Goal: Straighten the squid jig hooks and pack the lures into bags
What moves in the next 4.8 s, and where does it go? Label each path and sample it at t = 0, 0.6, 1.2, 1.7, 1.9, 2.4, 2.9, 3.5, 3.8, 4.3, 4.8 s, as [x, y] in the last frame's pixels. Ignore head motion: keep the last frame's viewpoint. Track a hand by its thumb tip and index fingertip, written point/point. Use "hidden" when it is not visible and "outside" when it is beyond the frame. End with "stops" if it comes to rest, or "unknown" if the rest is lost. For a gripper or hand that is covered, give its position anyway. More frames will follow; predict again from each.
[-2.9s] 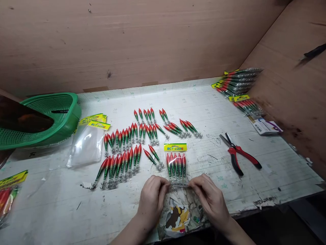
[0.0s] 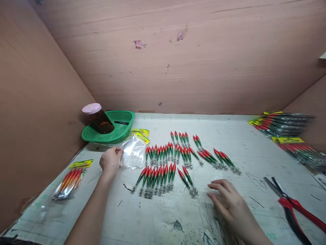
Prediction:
clear plastic bag with yellow header: [133, 150] [131, 147] [163, 168] [173, 166] [159, 163] [167, 163] [163, 181] [163, 186] [158, 187] [159, 186] [165, 189]
red-green squid jig lure: [185, 180] [186, 179] hidden hidden hidden [177, 187] [178, 188] [163, 193] [152, 191] [151, 190] [159, 190]
red-green squid jig lure: [189, 178] [189, 178] [189, 178] [189, 178] [189, 178] [189, 178] [189, 178] [189, 178] [189, 178] [197, 186] hidden
left hand: [122, 150]/[120, 151] [122, 154]/[119, 152] [160, 173]/[155, 174] [163, 175]/[167, 177] [161, 172]/[158, 174] [172, 184]/[169, 185] [172, 181]/[173, 180] [176, 184]/[175, 179] [162, 181]/[165, 175] [155, 177]/[165, 174] [163, 178]/[175, 176]
right hand: [211, 192]/[208, 188] [200, 193]/[192, 194] unknown

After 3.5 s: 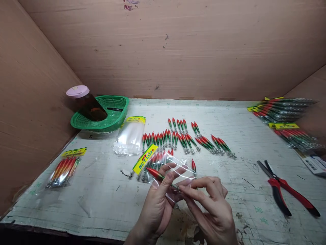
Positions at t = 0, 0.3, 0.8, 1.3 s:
red-green squid jig lure: [161, 179] [150, 177] [149, 176] [156, 176]
left hand: [174, 170]/[173, 166] [160, 168]/[163, 162] [152, 164]/[163, 160] [161, 164]/[173, 162]
right hand: [189, 195]/[180, 190] [208, 181]/[202, 174] [197, 188]/[192, 187] unknown

